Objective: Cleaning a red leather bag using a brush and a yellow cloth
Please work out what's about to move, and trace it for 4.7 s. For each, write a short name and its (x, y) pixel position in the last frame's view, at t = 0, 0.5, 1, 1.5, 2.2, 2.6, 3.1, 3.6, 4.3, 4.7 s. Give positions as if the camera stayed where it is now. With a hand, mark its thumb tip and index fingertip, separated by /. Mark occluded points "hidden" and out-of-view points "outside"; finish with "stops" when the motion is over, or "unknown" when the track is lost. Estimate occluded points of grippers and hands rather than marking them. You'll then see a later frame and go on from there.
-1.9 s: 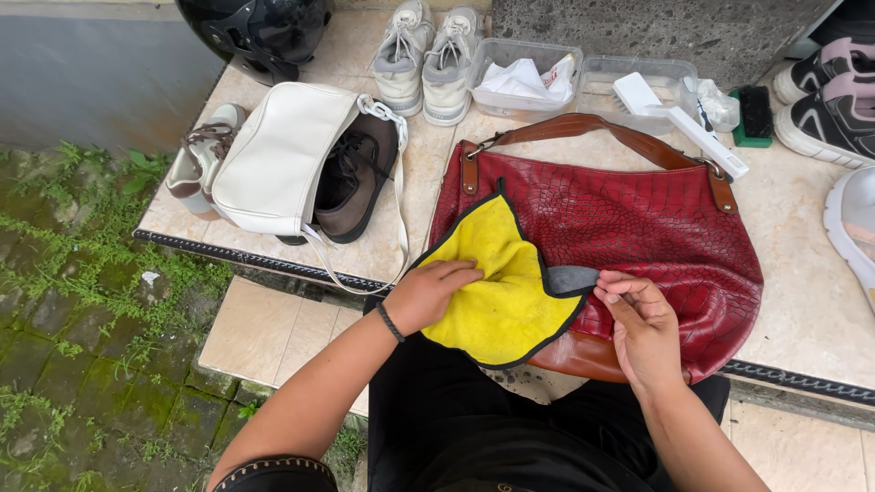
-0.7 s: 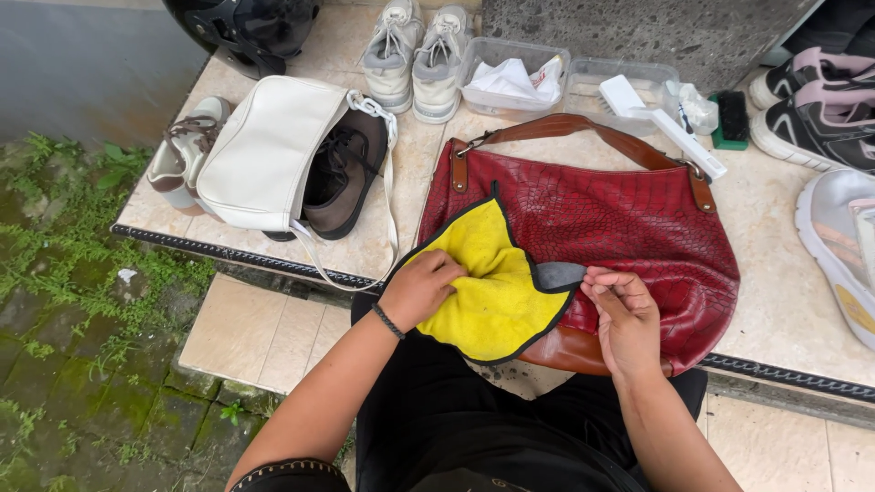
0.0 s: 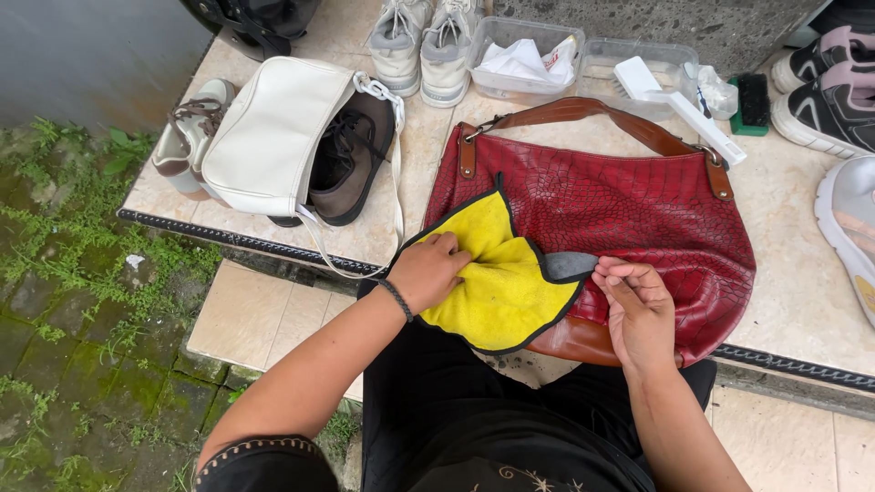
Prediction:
yellow cloth with dark trim: (495, 273) (493, 276) (497, 276) (499, 285) (489, 284) (479, 252) (520, 286) (540, 277) (531, 278) (529, 280)
left hand: (460, 277)/(466, 262) (454, 277)/(453, 262) (464, 294)/(476, 255) (517, 284)/(513, 263) (562, 271)/(541, 271) (483, 234)/(479, 265) (587, 294)/(572, 261) (616, 276)/(597, 251) (595, 283)/(601, 258) (615, 284)/(588, 256)
right hand: (608, 277)/(614, 270) (610, 278)/(613, 271) (612, 278)/(617, 272) (611, 277)/(615, 271) (615, 279)/(618, 270) (662, 302)/(668, 288) (664, 288)/(673, 279) stops

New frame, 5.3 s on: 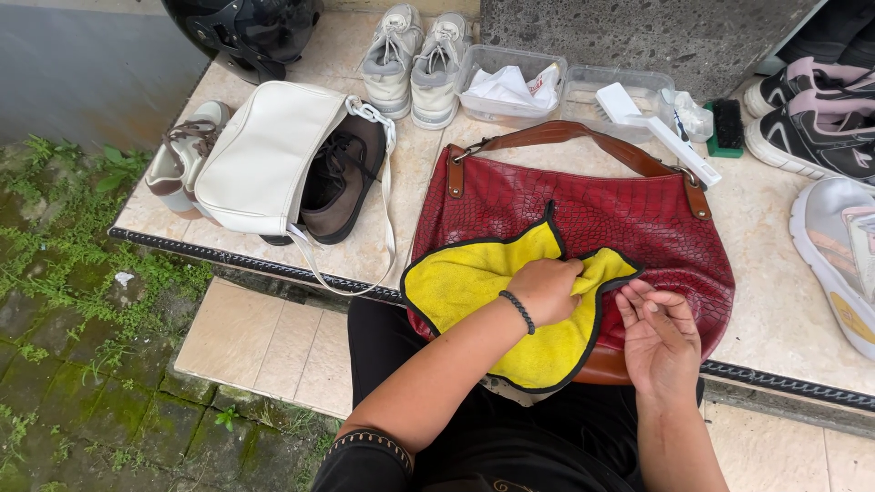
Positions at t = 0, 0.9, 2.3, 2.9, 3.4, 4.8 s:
yellow cloth with dark trim: (515, 299) (510, 297) (506, 295) (503, 298) (493, 301) (516, 297)
left hand: (580, 295)/(579, 265) (554, 309)/(569, 290) (536, 308)/(571, 290) (567, 311)/(546, 296) (535, 321)/(520, 299) (590, 295)/(595, 276)

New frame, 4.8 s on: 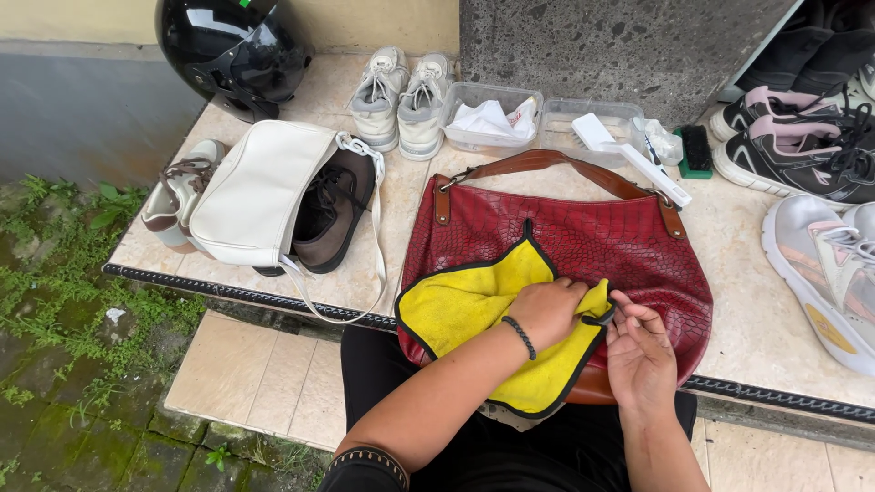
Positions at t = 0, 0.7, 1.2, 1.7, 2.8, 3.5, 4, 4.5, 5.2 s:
yellow cloth with dark trim: (505, 318) (498, 322) (502, 319) (501, 319) (505, 319) (486, 322) (488, 323) (502, 321) (480, 324)
left hand: (576, 314)/(580, 296) (564, 326)/(545, 309) (592, 326)/(570, 301) (563, 321)/(570, 307) (583, 324)/(569, 300) (513, 338)/(534, 313) (530, 342)/(525, 319) (568, 322)/(563, 304) (499, 326)/(524, 316)

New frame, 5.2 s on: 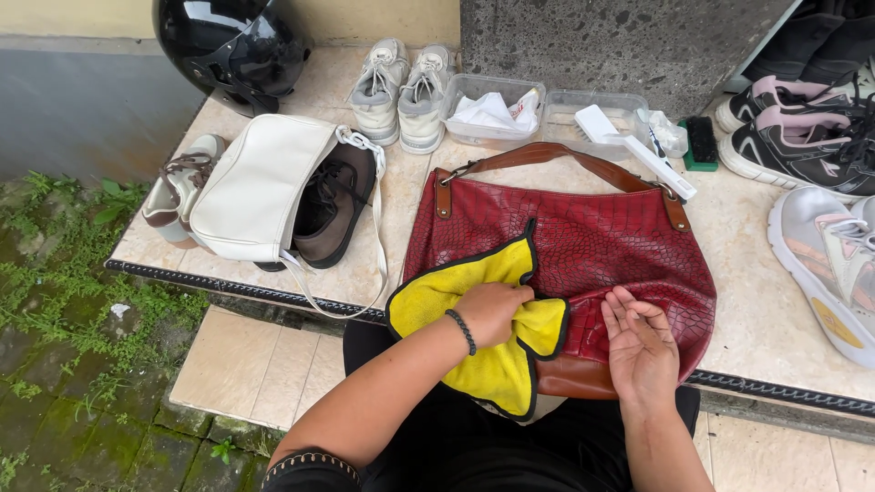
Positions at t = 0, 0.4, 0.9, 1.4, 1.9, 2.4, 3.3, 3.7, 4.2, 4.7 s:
yellow cloth with dark trim: (483, 317) (479, 317) (484, 316) (490, 316) (514, 309) (535, 305) (524, 318) (556, 308) (558, 308) (590, 312)
left hand: (502, 319)/(527, 309) (503, 310)/(525, 303) (514, 331)/(525, 315) (534, 331)/(541, 304) (577, 306)/(581, 286) (633, 376)/(634, 307) (596, 381)/(607, 343) (652, 358)/(640, 311) (644, 360)/(643, 313) (638, 343)/(647, 320)
right hand: (630, 317)/(636, 306) (630, 316)/(635, 307) (629, 317)/(636, 306) (627, 316)/(631, 306) (629, 313)/(634, 303) (697, 301)/(705, 291) (683, 299)/(695, 291) (682, 295)/(693, 291) (741, 298)/(753, 295) (705, 337)/(701, 327)

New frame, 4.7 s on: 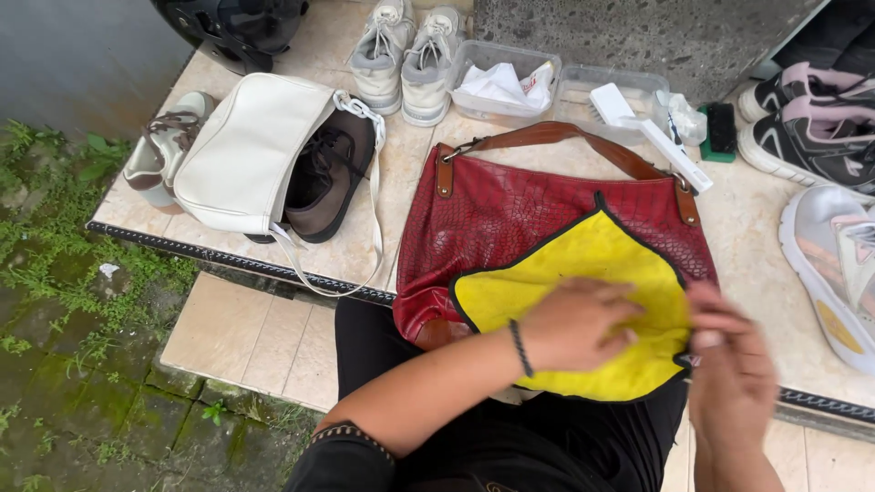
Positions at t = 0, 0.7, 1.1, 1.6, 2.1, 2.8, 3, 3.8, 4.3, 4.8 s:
yellow cloth with dark trim: (585, 301) (571, 305) (589, 305) (607, 244) (591, 235) (537, 200) (529, 222) (522, 215) (641, 222) (519, 294)
left hand: (632, 336)/(643, 312) (494, 249)/(493, 223) (481, 249)/(493, 218) (474, 249)/(491, 214) (468, 246)/(480, 212) (469, 243)/(470, 196) (468, 229)/(459, 191) (461, 216)/(455, 191) (461, 216)/(458, 193) (468, 216)/(461, 196)
right hand: (703, 336)/(700, 325) (578, 333)/(604, 313) (650, 308)/(652, 286) (545, 257)/(563, 232) (556, 262)/(560, 243) (472, 229)/(468, 190) (491, 267)/(476, 224) (477, 270)/(469, 218) (632, 257)/(638, 231) (514, 334)/(497, 307)

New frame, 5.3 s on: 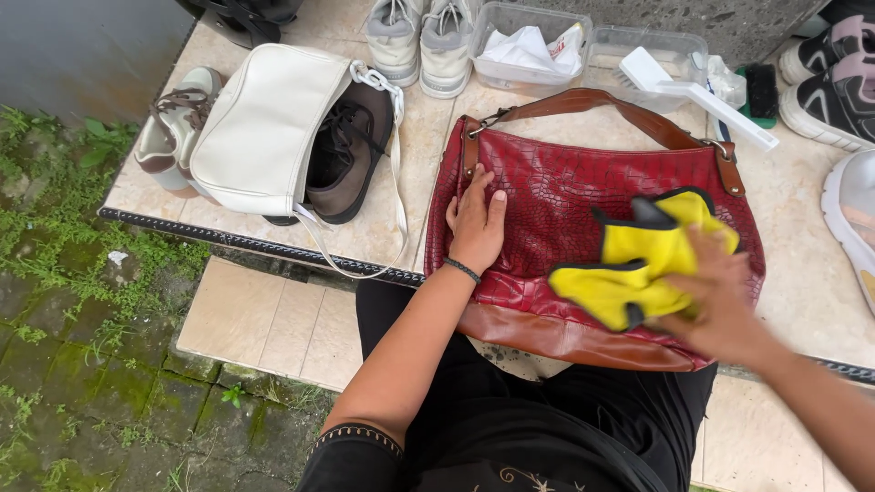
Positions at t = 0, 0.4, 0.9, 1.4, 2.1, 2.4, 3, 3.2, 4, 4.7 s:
yellow cloth with dark trim: (645, 262) (533, 286) (655, 275) (624, 284) (674, 275) (656, 253) (600, 273) (642, 262) (556, 282) (660, 264)
left hand: (501, 193)/(494, 175) (501, 193)/(493, 174) (502, 200)/(497, 180) (513, 206)/(500, 181) (522, 221)/(510, 193) (516, 220)/(508, 196) (507, 226)/(506, 203) (503, 229)/(506, 202) (494, 210)/(500, 190) (497, 226)/(506, 206)
right hand: (648, 323)/(642, 285) (526, 346)/(522, 325) (683, 314)/(674, 269) (547, 319)/(542, 269) (626, 305)/(627, 268) (627, 289)/(632, 242) (547, 309)/(544, 272) (613, 285)/(614, 252) (506, 308)/(506, 281) (686, 273)/(665, 250)

